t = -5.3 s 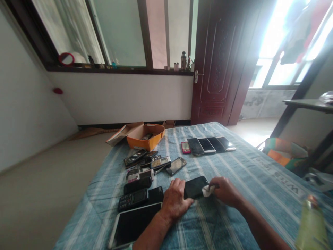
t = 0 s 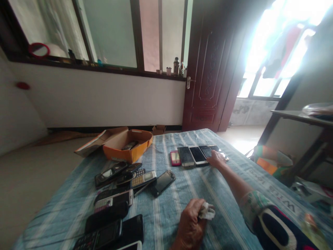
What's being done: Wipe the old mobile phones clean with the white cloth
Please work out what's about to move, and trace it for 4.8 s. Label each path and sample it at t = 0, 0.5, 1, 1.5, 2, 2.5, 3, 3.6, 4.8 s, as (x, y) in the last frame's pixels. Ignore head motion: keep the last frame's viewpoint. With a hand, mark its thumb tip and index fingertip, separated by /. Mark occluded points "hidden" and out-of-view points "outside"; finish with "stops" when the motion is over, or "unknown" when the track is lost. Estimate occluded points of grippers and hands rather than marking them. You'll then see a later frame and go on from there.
white cloth: (207, 212) (207, 212) (208, 212) (208, 212) (207, 211) (208, 212) (208, 211) hidden (196, 207)
small dark smartphone: (208, 152) (208, 152) (208, 152) (208, 152) (209, 153) (209, 152) (190, 151) (173, 156) (177, 159)
left hand: (209, 215)/(212, 209) (210, 215)/(213, 210) (210, 216)/(212, 210) (211, 215)/(212, 209) (211, 214)/(213, 209) (210, 216)/(213, 210) (210, 214)/(212, 214) (206, 216)/(209, 210) (201, 205)/(203, 200)
right hand: (209, 159)/(211, 155) (209, 159)/(211, 157) (211, 160)/(211, 157) (211, 160)/(211, 157) (212, 163)/(213, 155) (211, 158)/(213, 155) (187, 156)/(190, 150) (173, 162)/(178, 156) (189, 189)/(188, 188)

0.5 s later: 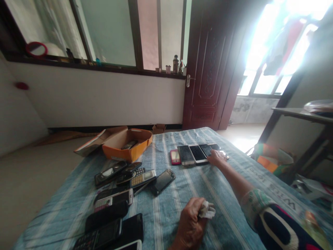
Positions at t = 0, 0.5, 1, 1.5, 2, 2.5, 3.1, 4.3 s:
white cloth: (207, 210) (207, 210) (208, 210) (207, 210) (208, 210) (207, 210) hidden (196, 205)
small dark smartphone: (208, 151) (208, 151) (208, 151) (209, 151) (209, 151) (189, 149) (173, 155) (176, 158)
left hand: (210, 213)/(213, 208) (210, 214)/(212, 208) (211, 213)/(212, 208) (211, 212)/(212, 207) (210, 214)/(212, 209) (209, 213)/(211, 212) (206, 215)/(209, 209) (201, 204)/(202, 199)
right hand: (209, 158)/(211, 156) (211, 158)/(211, 156) (211, 159)/(211, 155) (212, 161)/(213, 154) (210, 157)/(213, 153) (186, 155)/(190, 149) (173, 161)/(177, 155) (188, 188)/(187, 186)

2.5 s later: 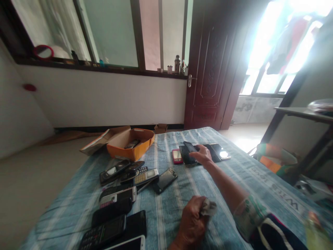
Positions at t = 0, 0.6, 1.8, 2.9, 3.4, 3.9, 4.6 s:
white cloth: (209, 208) hidden (197, 203) (203, 201) (199, 201) (195, 208) (203, 197)
small dark smartphone: (191, 149) (174, 154) (178, 157) stops
large white smartphone: (129, 244) (129, 244) (129, 244) (129, 244) outside outside (178, 240)
left hand: (211, 211)/(213, 210) (207, 213)/(210, 207) (202, 202)/(204, 197) (204, 221)/(204, 207) outside/(142, 244) outside (204, 228)/(196, 211)
right hand: (188, 154)/(192, 148) (175, 160)/(179, 154) (190, 186)/(189, 185) (199, 201)/(198, 192) (200, 206)/(192, 198) (190, 213)/(190, 204) (201, 199)/(200, 185)

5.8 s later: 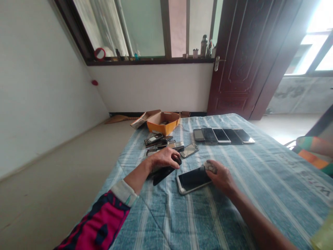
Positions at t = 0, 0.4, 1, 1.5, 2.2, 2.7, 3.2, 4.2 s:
white cloth: (210, 167) (189, 180) (215, 165) (227, 159) (228, 160) (217, 160) (216, 158) (200, 165)
large white smartphone: (195, 179) (171, 191) (165, 183) stops
black smartphone: (166, 172) (179, 161) (194, 154) (203, 166) (203, 167) (203, 167) (204, 166) (208, 163)
left hand: (179, 169)/(181, 163) (188, 150)/(191, 150) (197, 140)/(204, 147) (214, 160)/(210, 156) (202, 181)/(196, 165) (199, 178)/(199, 156) (198, 177)/(198, 156) (197, 175)/(196, 154)
right hand: (208, 170)/(205, 162) (191, 186)/(186, 174) (216, 161)/(214, 157) (228, 156)/(227, 152) (233, 159)/(231, 152) (220, 163)/(218, 152) (219, 165)/(214, 155) (202, 175)/(193, 170)

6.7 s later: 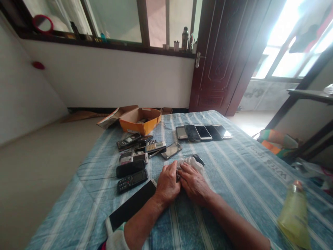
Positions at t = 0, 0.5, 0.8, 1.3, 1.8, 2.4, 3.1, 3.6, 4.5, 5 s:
white cloth: (190, 165) (190, 167) (198, 170) (207, 169) (199, 159) (195, 161) (196, 163) (197, 163) (197, 159) (195, 159)
black smartphone: (188, 167) (180, 167) stops
yellow spray bottle: (294, 214) (294, 214) (294, 214) (294, 214) (289, 206) (266, 192) (246, 187) (248, 189) (237, 196) (235, 198)
left hand: (178, 179)/(180, 162) (187, 168)/(182, 155) (203, 163)/(199, 153) (209, 168)/(208, 160) (200, 159)/(198, 156) (195, 158)/(194, 156) (195, 160)/(195, 159) (196, 160)/(195, 160) (197, 159)/(195, 157) (195, 158)/(193, 156)
right hand: (182, 180)/(175, 173) (194, 166)/(189, 159) (200, 161)/(196, 156) (219, 160)/(215, 153) (279, 174)/(294, 173) (253, 162)/(260, 150) (244, 160)/(233, 149) (235, 161)/(242, 142) (210, 164)/(207, 151) (208, 163)/(204, 152)

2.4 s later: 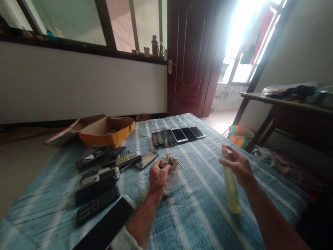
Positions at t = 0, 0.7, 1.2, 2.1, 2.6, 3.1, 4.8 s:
yellow spray bottle: (231, 182) (211, 183) (211, 186) (196, 202) (194, 207) (195, 208) hidden
right hand: (220, 158)/(225, 147) (211, 158)/(203, 150) (203, 161)/(208, 142) (182, 168)/(180, 156) (181, 167)/(177, 158) (184, 165)/(180, 155) unknown

